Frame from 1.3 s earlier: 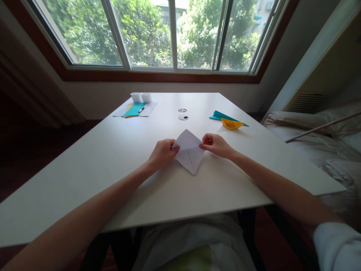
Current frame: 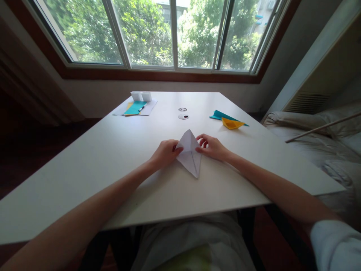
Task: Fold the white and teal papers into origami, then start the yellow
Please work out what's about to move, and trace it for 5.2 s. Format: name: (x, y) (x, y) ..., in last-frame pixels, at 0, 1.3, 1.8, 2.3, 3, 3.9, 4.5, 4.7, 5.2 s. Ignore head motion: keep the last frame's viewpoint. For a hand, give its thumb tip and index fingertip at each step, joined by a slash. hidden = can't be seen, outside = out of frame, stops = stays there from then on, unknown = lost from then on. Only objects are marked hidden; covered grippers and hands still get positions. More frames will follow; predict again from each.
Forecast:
left hand: (181, 148)/(178, 153) (172, 151)/(175, 151) (179, 148)/(180, 148) (178, 150)/(176, 154) (176, 151)/(176, 153) (185, 152)/(185, 152) (184, 152)/(188, 148) (184, 153)/(188, 149) (191, 161)/(190, 146)
right hand: (197, 149)/(197, 142) (197, 150)/(199, 151) (197, 150)/(199, 151) (197, 150)/(200, 152) (198, 150)/(201, 152) (197, 150)/(201, 151) (197, 150)/(197, 145) (197, 151)/(195, 142) (194, 159)/(192, 148)

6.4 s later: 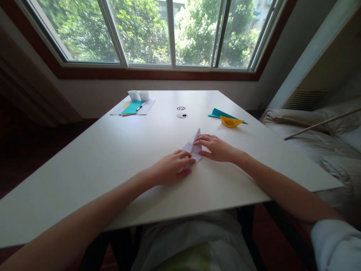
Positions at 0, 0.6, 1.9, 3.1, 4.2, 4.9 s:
white folded origami paper: (192, 150) (192, 152) (190, 153) (186, 154) (187, 140) (187, 145)
left hand: (190, 171)/(198, 162) (191, 169)/(197, 163) (177, 160)/(188, 158) (183, 164)/(184, 154) (184, 141)/(186, 144) (182, 138)/(183, 141)
right hand: (199, 153)/(193, 147) (196, 162)/(187, 149) (201, 154)/(190, 149) (194, 156)/(188, 153) (192, 150)/(186, 140) (192, 147)/(189, 144)

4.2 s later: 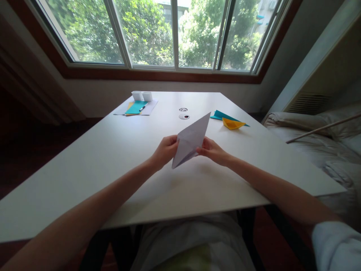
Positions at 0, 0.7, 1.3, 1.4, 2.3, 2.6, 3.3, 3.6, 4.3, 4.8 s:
white folded origami paper: (191, 141) (191, 146) (191, 156) (191, 156) (190, 157) (189, 157) (188, 152) stops
left hand: (188, 142)/(189, 145) (186, 139)/(186, 142) (184, 152)/(183, 142) (184, 152)/(185, 144) (182, 161)/(182, 156) (182, 161)/(182, 159) (179, 165)/(183, 151) (179, 165)/(183, 152) (181, 163)/(184, 152) (182, 148)/(182, 151)
right hand: (195, 150)/(190, 140) (195, 148)/(192, 145) (197, 151)/(196, 141) (197, 152)/(194, 144) (190, 161)/(188, 153) (192, 160)/(190, 155) (201, 160)/(198, 154) (200, 160)/(196, 154) (198, 149)/(197, 150) (197, 151)/(193, 144)

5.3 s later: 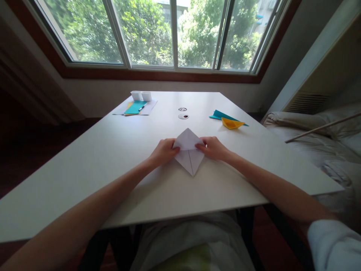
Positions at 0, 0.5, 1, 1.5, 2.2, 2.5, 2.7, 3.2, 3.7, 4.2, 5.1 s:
left hand: (178, 148)/(180, 149) (177, 147)/(177, 150) (179, 146)/(177, 150) (180, 147)/(178, 152) (173, 149)/(175, 149) (174, 152)/(177, 153) (175, 154)/(176, 155) (177, 153)/(176, 152) (181, 154)/(178, 152) (182, 150)/(177, 153) (184, 151)/(186, 148)

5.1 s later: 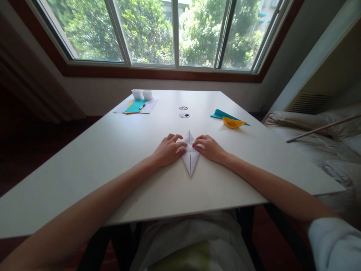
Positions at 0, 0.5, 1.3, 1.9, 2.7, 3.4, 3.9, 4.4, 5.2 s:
left hand: (185, 150)/(187, 146) (190, 165)/(188, 143) (192, 162)/(189, 151) (187, 160)/(190, 152) (188, 156)/(188, 150) (182, 149)/(182, 147) (183, 151)/(186, 152) (184, 152)/(186, 153) (187, 157)/(193, 156)
right hand: (196, 147)/(193, 147) (195, 165)/(190, 147) (197, 166)/(190, 150) (192, 163)/(188, 146) (197, 153)/(193, 143) (197, 152)/(196, 154) (198, 151)/(196, 151) (198, 151)/(196, 146) (197, 148)/(196, 144)

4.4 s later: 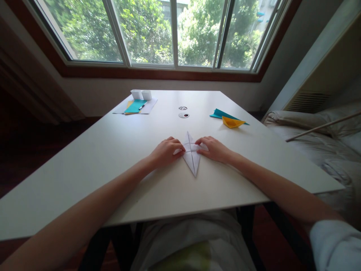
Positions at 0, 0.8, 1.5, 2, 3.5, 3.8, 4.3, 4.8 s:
right hand: (197, 151)/(195, 146) (197, 148)/(195, 144) (198, 155)/(193, 151) (196, 154)/(194, 152) (200, 154)/(196, 155) (199, 154)/(195, 153) (197, 155)/(194, 153) (196, 151)/(197, 152)

